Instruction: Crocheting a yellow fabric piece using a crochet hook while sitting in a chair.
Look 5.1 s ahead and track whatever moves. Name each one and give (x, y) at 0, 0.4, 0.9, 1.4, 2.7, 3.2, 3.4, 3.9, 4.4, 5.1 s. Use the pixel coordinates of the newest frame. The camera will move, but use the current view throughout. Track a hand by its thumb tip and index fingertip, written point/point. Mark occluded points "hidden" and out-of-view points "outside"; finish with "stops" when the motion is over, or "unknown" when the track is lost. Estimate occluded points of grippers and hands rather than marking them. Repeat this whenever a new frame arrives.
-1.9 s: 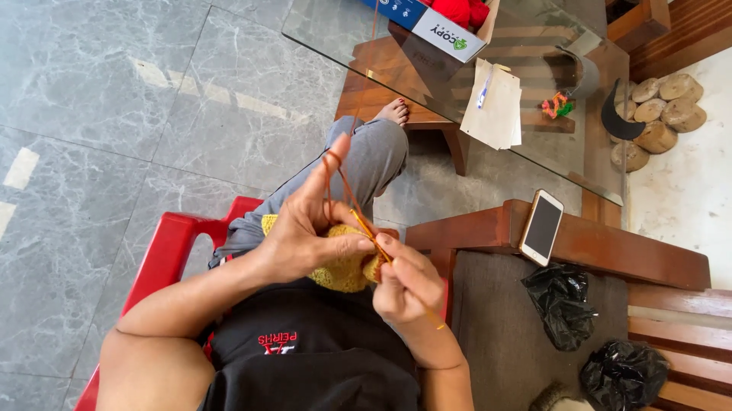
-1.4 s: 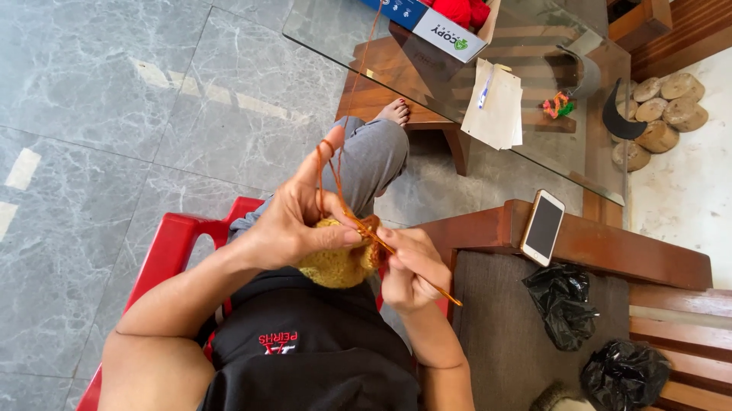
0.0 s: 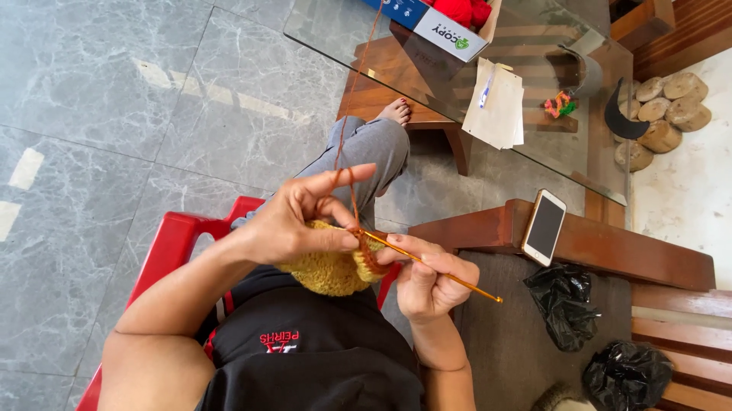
yellow crochet piece with orange edging: (332, 267) (339, 264) (344, 262) (346, 263) (342, 254) (347, 262) (345, 263) (339, 264) (343, 266) (327, 264)
golden crochet hook: (428, 264) (408, 243) (403, 254) (430, 238) (429, 235) (401, 277) (388, 272) (425, 265) (395, 249) (423, 265)
orange yarn strand: (341, 154) (339, 153) (340, 154) (338, 155) (343, 143) (344, 160) (350, 168) (345, 158) (357, 162) (348, 155)
left hand: (359, 248)/(374, 165) (374, 248)/(371, 167) (366, 254)/(382, 184) (359, 237)/(372, 186) (334, 216)/(310, 223) (371, 250)/(325, 136) (369, 242)/(332, 141) (353, 246)/(346, 142) (371, 246)/(352, 148) (338, 250)/(375, 175)
right hand: (431, 267)/(432, 262) (403, 243)/(408, 240) (398, 253)/(397, 241) (434, 237)/(434, 235) (429, 235)/(433, 234) (393, 274)/(403, 272) (382, 265)/(393, 265) (422, 264)/(431, 260) (383, 243)/(394, 245) (427, 271)/(426, 266)

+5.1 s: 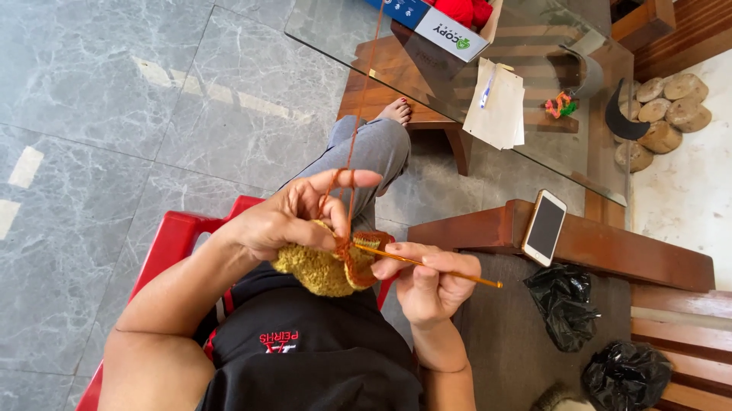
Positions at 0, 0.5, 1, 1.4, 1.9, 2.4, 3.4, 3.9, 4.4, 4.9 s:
yellow crochet piece with orange edging: (328, 264) (346, 262) (349, 262) (347, 260) (340, 254) (352, 252) (344, 254) (339, 255) (340, 260) (354, 252)
golden crochet hook: (424, 265) (404, 254) (426, 230) (429, 248) (408, 277) (420, 234) (379, 242) (430, 240) stops
orange yarn strand: (350, 154) (346, 154) (349, 155) (346, 155) (349, 153) (355, 152) (343, 154) (340, 154) (315, 142) (340, 176)
left hand: (340, 249)/(376, 175) (366, 250)/(368, 164) (355, 243)/(375, 177) (355, 233)/(371, 176) (354, 231)/(367, 181) (370, 245)/(377, 172) (369, 232)/(365, 164) (355, 236)/(361, 207) (342, 204)/(341, 202) (367, 273)/(340, 144)
right hand: (428, 270)/(428, 265) (398, 252)/(399, 255) (434, 230)/(431, 227) (426, 249)/(428, 246) (385, 281)/(396, 274) (419, 234)/(420, 234) (378, 245)/(368, 247) (434, 241)/(437, 241) (421, 238)/(422, 236) (422, 238)/(425, 234)

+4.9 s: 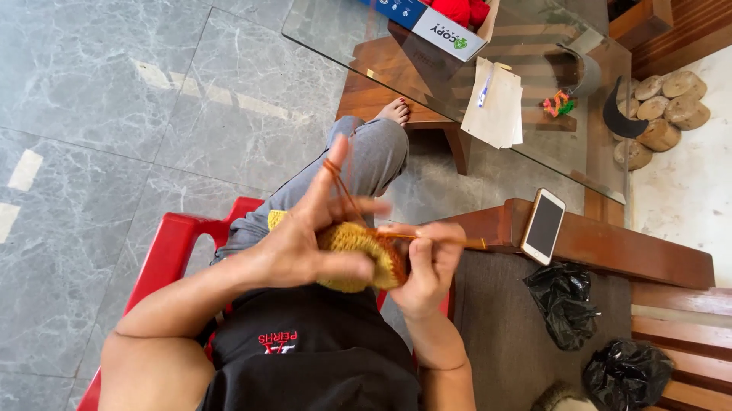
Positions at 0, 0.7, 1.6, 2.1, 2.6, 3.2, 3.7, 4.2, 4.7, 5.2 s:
yellow crochet piece with orange edging: (353, 252) (339, 261) (330, 262) (344, 262) (346, 259) (346, 259) (339, 254) (349, 257) stops
golden crochet hook: (426, 239) (400, 267) (423, 258) (392, 256) (424, 235) (427, 247) (393, 265) (416, 226) (419, 228) (401, 268)
orange yarn strand: (339, 177) (349, 157) (343, 153) (346, 155) (339, 154) (336, 154) (341, 153) (350, 157) (341, 156) (334, 168)
left hand: (367, 273)/(339, 145) (356, 265)/(365, 159) (347, 241)/(370, 177) (373, 251)/(379, 181) (354, 239)/(370, 182) (350, 232)/(368, 185) (350, 227)/(362, 185) (367, 242)/(379, 209) (317, 213)/(329, 230) (367, 241)/(336, 141)
right hand: (422, 238)/(425, 234) (387, 261)/(384, 266) (429, 264)/(426, 260) (383, 247)/(382, 247) (425, 236)/(428, 235) (426, 248)/(429, 245) (379, 273)/(384, 270) (424, 227)/(418, 223) (427, 225)/(425, 226) (394, 272)/(404, 261)

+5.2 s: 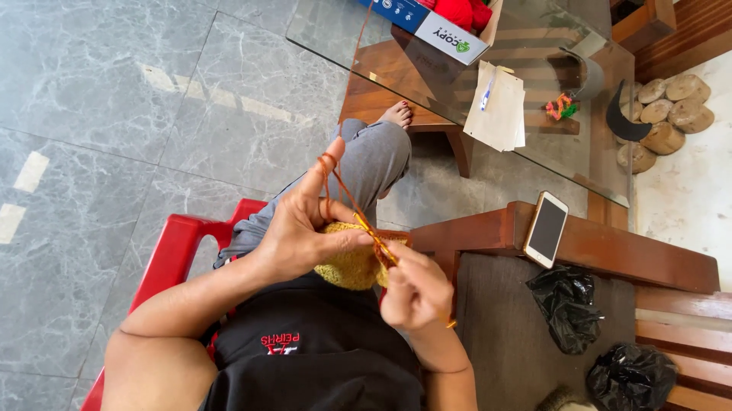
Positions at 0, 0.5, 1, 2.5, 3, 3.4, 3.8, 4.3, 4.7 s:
yellow crochet piece with orange edging: (351, 261) (345, 262) (349, 265) (346, 264) (351, 261) (353, 264) (351, 263) (349, 247) (341, 258)
golden crochet hook: (403, 269) (424, 263) (429, 266) (387, 244) (418, 235) (420, 228) (427, 232) (384, 254) (431, 262)
orange yarn strand: (336, 169) (345, 161) (346, 162) (342, 158) (348, 155) (345, 155) (346, 155) (350, 154) (335, 154)
left hand: (369, 242)/(339, 143) (353, 246)/(348, 139) (365, 252)/(361, 149) (370, 247)/(358, 158) (369, 246)/(380, 178) (359, 240)/(377, 183) (357, 239)/(373, 186) (367, 234)/(373, 176) (356, 237)/(362, 198)
right hand: (396, 273)/(406, 262) (420, 267)/(427, 261) (429, 269)/(426, 259) (383, 245)/(385, 245) (421, 233)/(425, 235) (436, 226)/(434, 223) (437, 231)/(436, 229) (377, 256)/(377, 262) (435, 263)/(437, 268)

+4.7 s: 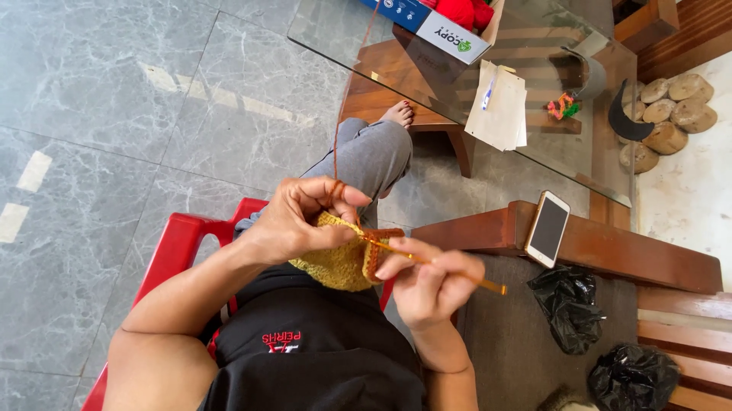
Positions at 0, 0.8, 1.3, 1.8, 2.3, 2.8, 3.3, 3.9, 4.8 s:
golden crochet hook: (431, 263) (413, 259) (383, 269) (426, 267) (422, 259) (402, 260) (426, 255) (414, 230) (433, 242)
orange yarn strand: (335, 154) (356, 163) (354, 169) (347, 165) (346, 166) (352, 165) (352, 157) stops
left hand: (356, 237)/(362, 198) (370, 261)/(343, 135) (374, 245)/(333, 142) (355, 253)/(351, 145) (374, 248)/(361, 147) (365, 256)/(367, 153) (351, 244)/(373, 169) (363, 243)/(371, 163) (361, 235)/(373, 176)
right hand: (435, 264)/(437, 269) (407, 251)/(400, 270) (379, 261)/(383, 259) (422, 268)/(429, 266) (418, 258)/(414, 267) (401, 261)/(402, 261) (441, 260)/(440, 257) (418, 227)/(421, 229) (437, 246)/(435, 246)

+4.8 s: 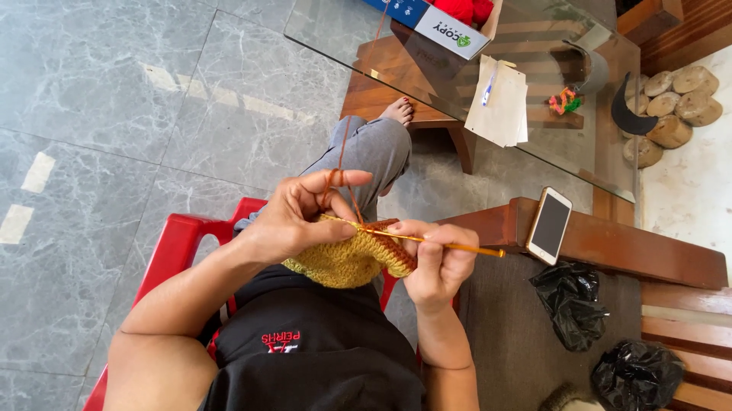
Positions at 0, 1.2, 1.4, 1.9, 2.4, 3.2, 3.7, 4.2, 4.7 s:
yellow crochet piece with orange edging: (345, 257) (345, 253) (341, 249) (341, 262) (345, 261) (347, 260) (340, 262) (343, 268) (332, 242)
golden crochet hook: (431, 241) (377, 246) (377, 238) (434, 248) (413, 227) (395, 254) (421, 259) (409, 240) (388, 199)
orange yarn strand: (342, 154) (341, 155) (339, 153) (339, 154) (345, 158) (348, 166) (347, 157) (350, 160) (318, 143)
left hand: (358, 234)/(369, 174) (371, 228)/(367, 170) (368, 228)/(362, 162) (354, 244)/(360, 214) (362, 253)/(372, 221) (370, 239)/(343, 147) (348, 243)/(366, 163) (369, 245)/(378, 184) (331, 195)/(339, 189)
right hand: (435, 245)/(433, 245) (368, 247)/(373, 248) (373, 243)/(370, 245) (439, 249)/(441, 248) (417, 225)/(417, 223) (394, 256)/(385, 263) (423, 265)/(425, 262) (411, 241)/(414, 242) (362, 249)/(364, 234)

